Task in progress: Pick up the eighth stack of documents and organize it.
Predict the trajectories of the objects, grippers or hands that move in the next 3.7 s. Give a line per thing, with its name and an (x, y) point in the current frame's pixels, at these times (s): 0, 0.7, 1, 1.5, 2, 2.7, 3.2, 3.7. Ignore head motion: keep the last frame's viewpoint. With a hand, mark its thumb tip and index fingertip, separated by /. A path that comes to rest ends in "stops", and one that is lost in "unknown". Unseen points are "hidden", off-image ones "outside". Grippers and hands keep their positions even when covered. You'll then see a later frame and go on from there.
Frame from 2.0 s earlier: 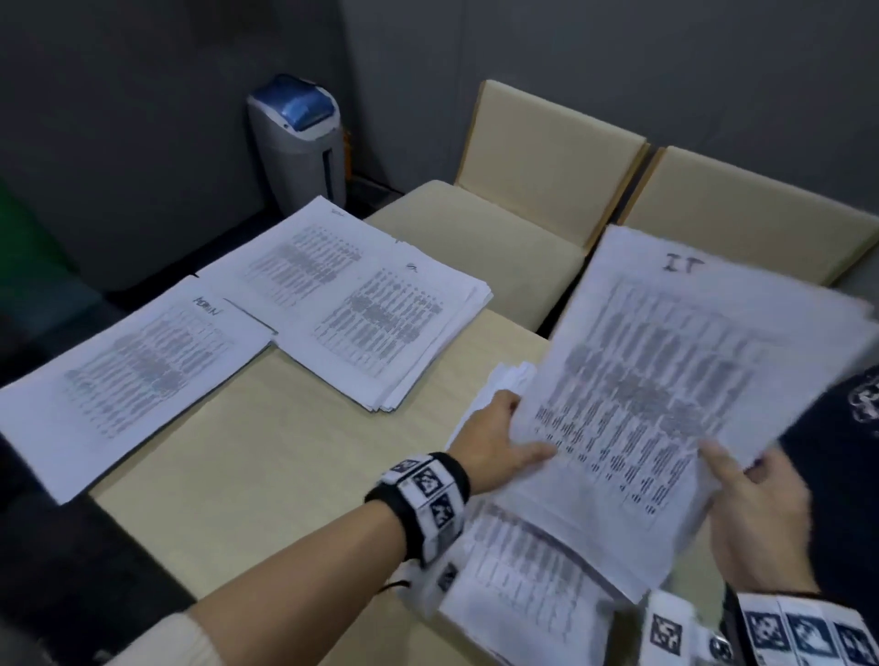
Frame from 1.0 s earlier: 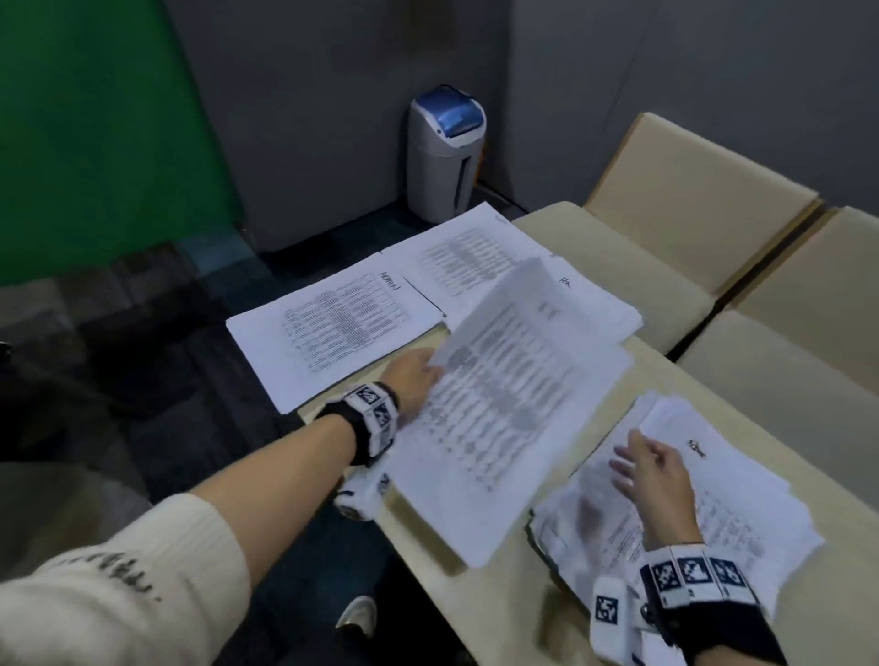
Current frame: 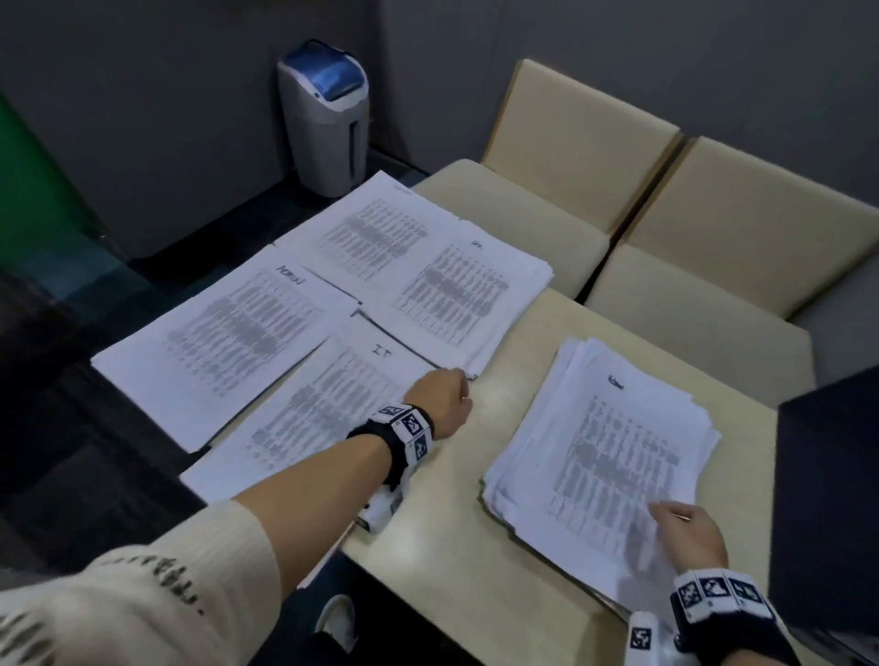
papers labeled Admin: (611, 481) (704, 461) (735, 462) (701, 478) (690, 476) (719, 476) (711, 467) (739, 443)
left hand: (466, 395)/(461, 394) (552, 415)/(539, 401) (547, 399)/(540, 403) (550, 409)/(530, 400) (554, 414)/(550, 408) (553, 405)/(533, 398) (555, 382)/(542, 387) (598, 393)/(571, 385)
right hand: (652, 509)/(657, 514) (680, 464)/(700, 497) (732, 487)/(724, 500) (703, 526)/(707, 517) (689, 504)/(685, 492) (707, 492)/(712, 472) (714, 450)/(689, 451) (721, 504)/(731, 503)

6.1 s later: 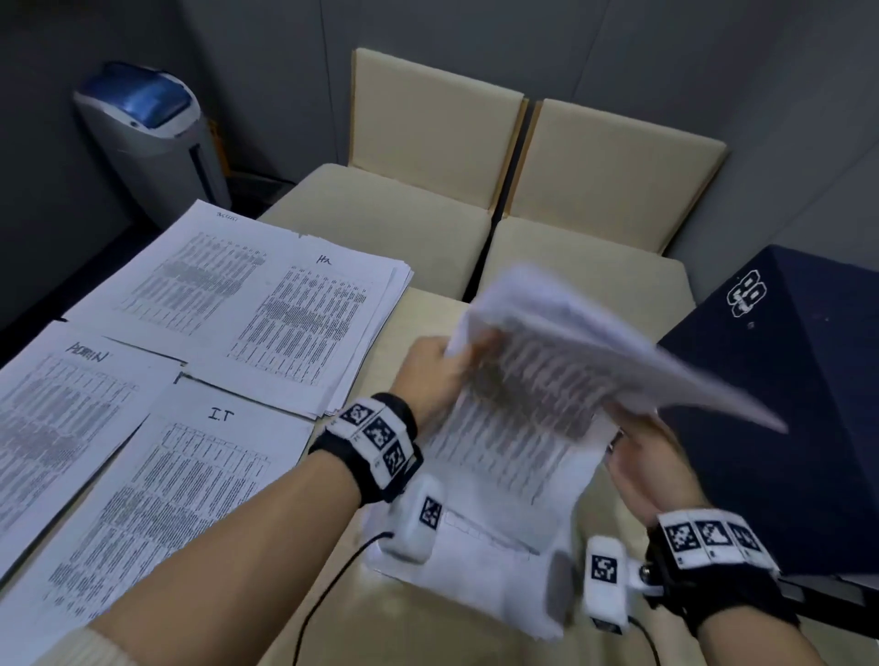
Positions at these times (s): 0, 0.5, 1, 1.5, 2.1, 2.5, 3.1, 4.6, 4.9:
papers labeled Admin: (543, 398) (561, 372) (428, 352) (166, 305) (55, 458) (24, 447) stops
papers labeled I.T: hidden hidden hidden (511, 416) (511, 416) (511, 416) (491, 454) (519, 481) (519, 496)
left hand: (486, 331)/(467, 376) (487, 390)/(432, 354) (311, 401)/(294, 385) (5, 353)/(14, 349) outside (101, 350)/(97, 365) (440, 450)/(421, 434) (437, 494)/(451, 482) (464, 450)/(473, 460)
right hand: (603, 429)/(598, 420) (569, 423)/(561, 428) (477, 377)/(475, 376) (338, 449)/(351, 461) (332, 447)/(347, 462) (437, 436)/(434, 442) (556, 495)/(569, 493) (566, 514)/(572, 494) (575, 511)/(572, 485)

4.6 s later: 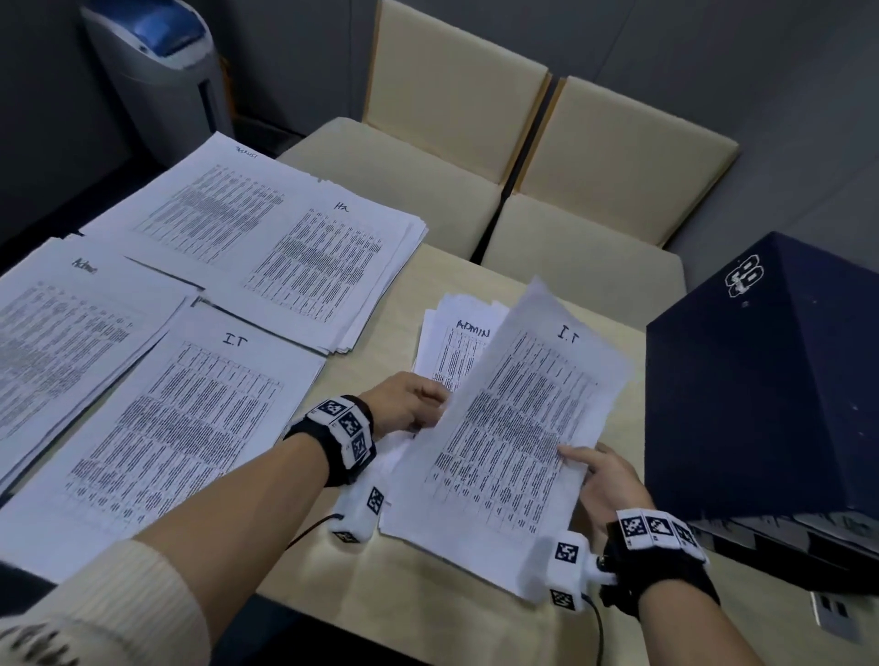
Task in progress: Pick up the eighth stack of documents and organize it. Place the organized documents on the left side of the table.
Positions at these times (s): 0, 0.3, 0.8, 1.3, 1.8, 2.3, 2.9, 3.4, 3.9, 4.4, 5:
papers labeled I.T: (511, 433) (510, 446) (583, 328) (565, 324) (590, 350) (554, 345) (563, 370) (435, 310) (205, 431) (172, 438) (172, 438)
papers labeled ADMIN: hidden hidden hidden hidden hidden hidden hidden hidden (439, 411) (439, 411) (488, 414)
left hand: (443, 426)/(456, 416) (472, 388)/(479, 399) (526, 309)/(508, 306) (490, 313)/(451, 343) (472, 290)/(483, 300) (509, 291)/(494, 325) (434, 318)/(462, 324) (344, 355)/(345, 359) (57, 441)/(65, 449) (298, 373)/(294, 372) (430, 375)/(418, 376)
right hand: (557, 456)/(562, 443) (565, 455)/(564, 434) (603, 351)/(629, 337) (595, 359)/(596, 388) (611, 401)/(614, 383) (591, 380)/(622, 346) (601, 362)/(609, 381) (459, 336)/(491, 331) (405, 394)/(407, 396) (505, 415)/(504, 423) (537, 420)/(554, 433)

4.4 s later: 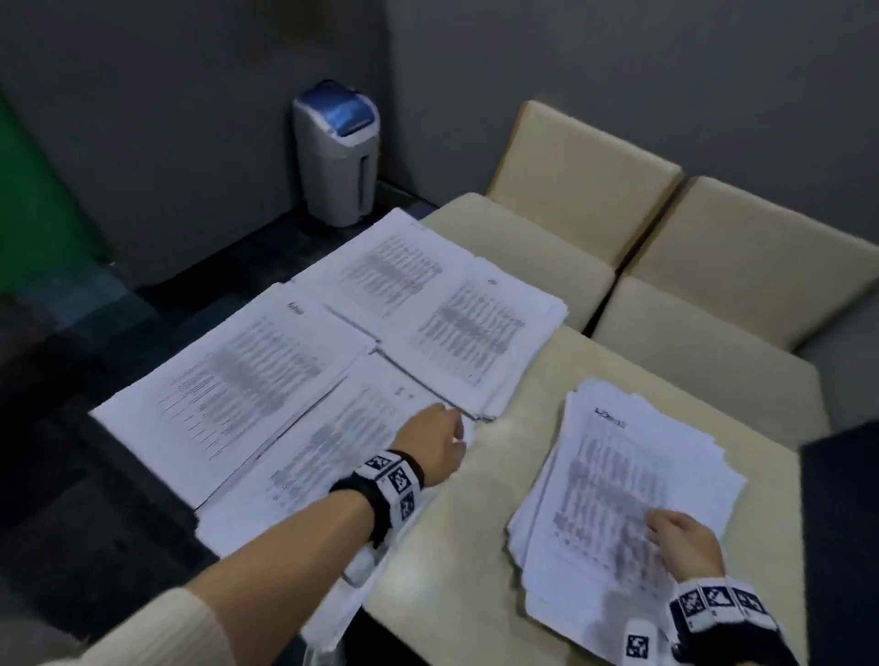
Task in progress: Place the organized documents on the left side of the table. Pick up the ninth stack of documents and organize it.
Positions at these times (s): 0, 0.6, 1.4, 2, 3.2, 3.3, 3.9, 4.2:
papers labeled ADMIN: (615, 511) (647, 515) (650, 514) (699, 575) (701, 573) (701, 572) (725, 537) (703, 533)
left hand: (463, 437)/(456, 434) (575, 460)/(559, 457) (569, 461)/(548, 466) (594, 495)/(563, 481) (588, 476)/(579, 477) (577, 467)/(569, 477) (620, 480)/(594, 472) (578, 453)/(567, 441)
right hand: (647, 516)/(645, 524) (679, 528)/(696, 546) (698, 535)/(695, 536) (752, 611)/(749, 602) (742, 605)/(738, 594) (743, 605)/(737, 593) (744, 559)/(747, 554) (756, 571)/(759, 559)

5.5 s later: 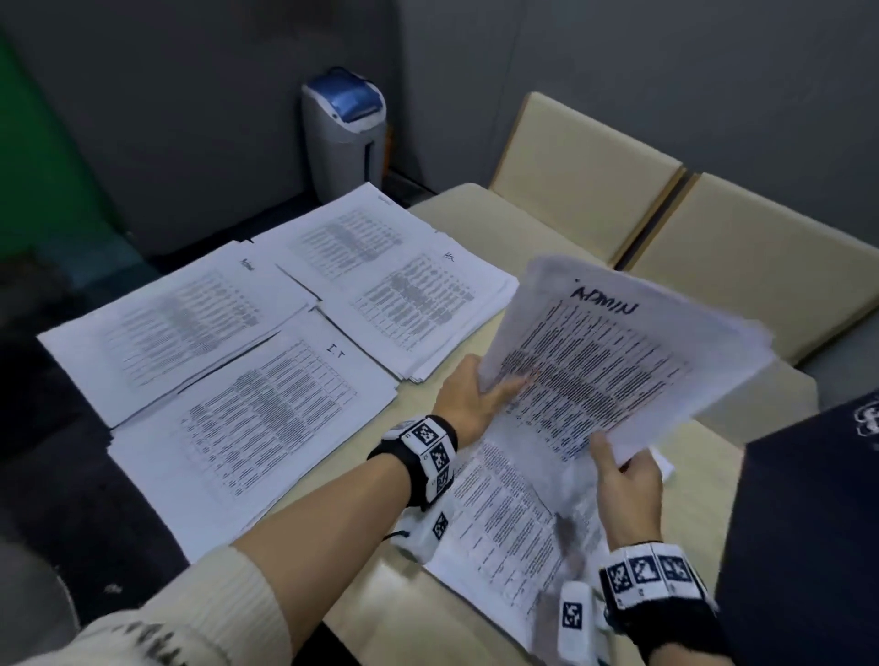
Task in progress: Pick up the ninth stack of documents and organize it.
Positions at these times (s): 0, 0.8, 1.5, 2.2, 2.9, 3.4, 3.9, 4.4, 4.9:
papers labeled ADMIN: (591, 378) (308, 298) (237, 330) (191, 322) stops
papers labeled HR: (508, 536) (508, 536) (508, 536) (536, 498) (548, 512) (555, 542) (578, 540) (574, 507) (567, 503)
left hand: (527, 373)/(497, 373) (160, 321)/(170, 321) (196, 264)/(181, 252) (488, 422)/(475, 419) (491, 416)/(473, 403) (496, 452)/(485, 444) (474, 407)/(470, 414) (518, 419)/(509, 431) (487, 418)/(467, 414)
right hand: (599, 430)/(607, 452) (403, 402)/(399, 415) (458, 414)/(454, 418) (603, 519)/(619, 534) (602, 528)/(621, 564) (634, 592)/(638, 571) (640, 559)/(637, 541) (643, 524)/(638, 513) (623, 527)/(632, 515)

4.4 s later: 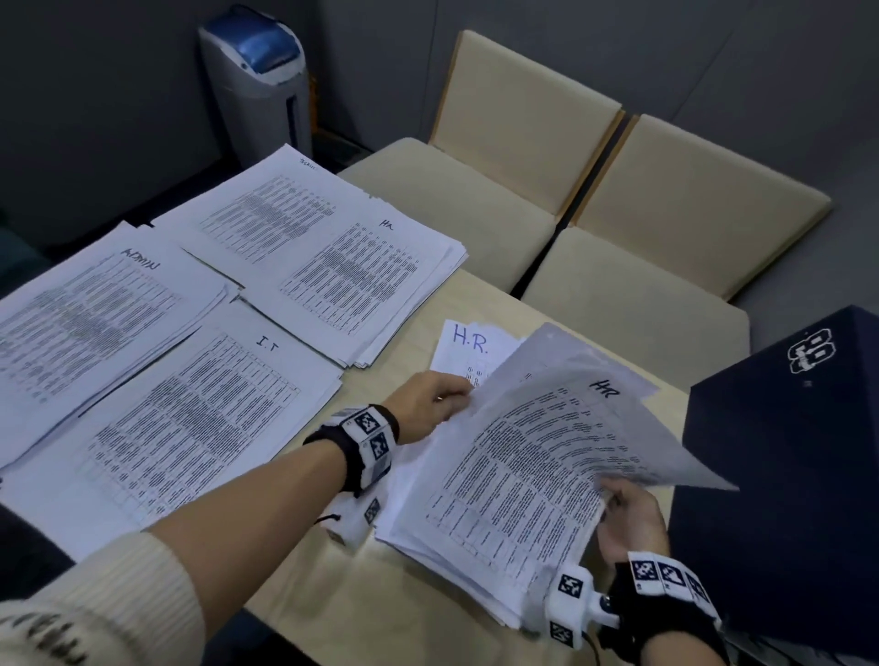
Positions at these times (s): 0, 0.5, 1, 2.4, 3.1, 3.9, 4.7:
papers labeled HR: (529, 483) (523, 476) (520, 481) (462, 318) (360, 279) stops
sheet labeled ADMIN: hidden hidden (463, 376) (463, 376) (463, 376) (460, 419) (532, 491)
left hand: (467, 398)/(458, 413) (437, 397)/(416, 395) (452, 422)/(460, 416) (372, 335)/(375, 346) (295, 250)/(291, 260) (456, 379)/(441, 382) (459, 422)/(446, 402)
right hand: (597, 483)/(592, 474) (579, 488)/(587, 476) (594, 483)/(593, 472) (530, 344)/(518, 351) (513, 427)/(523, 429) (534, 453)/(558, 460) (581, 522)/(578, 505)

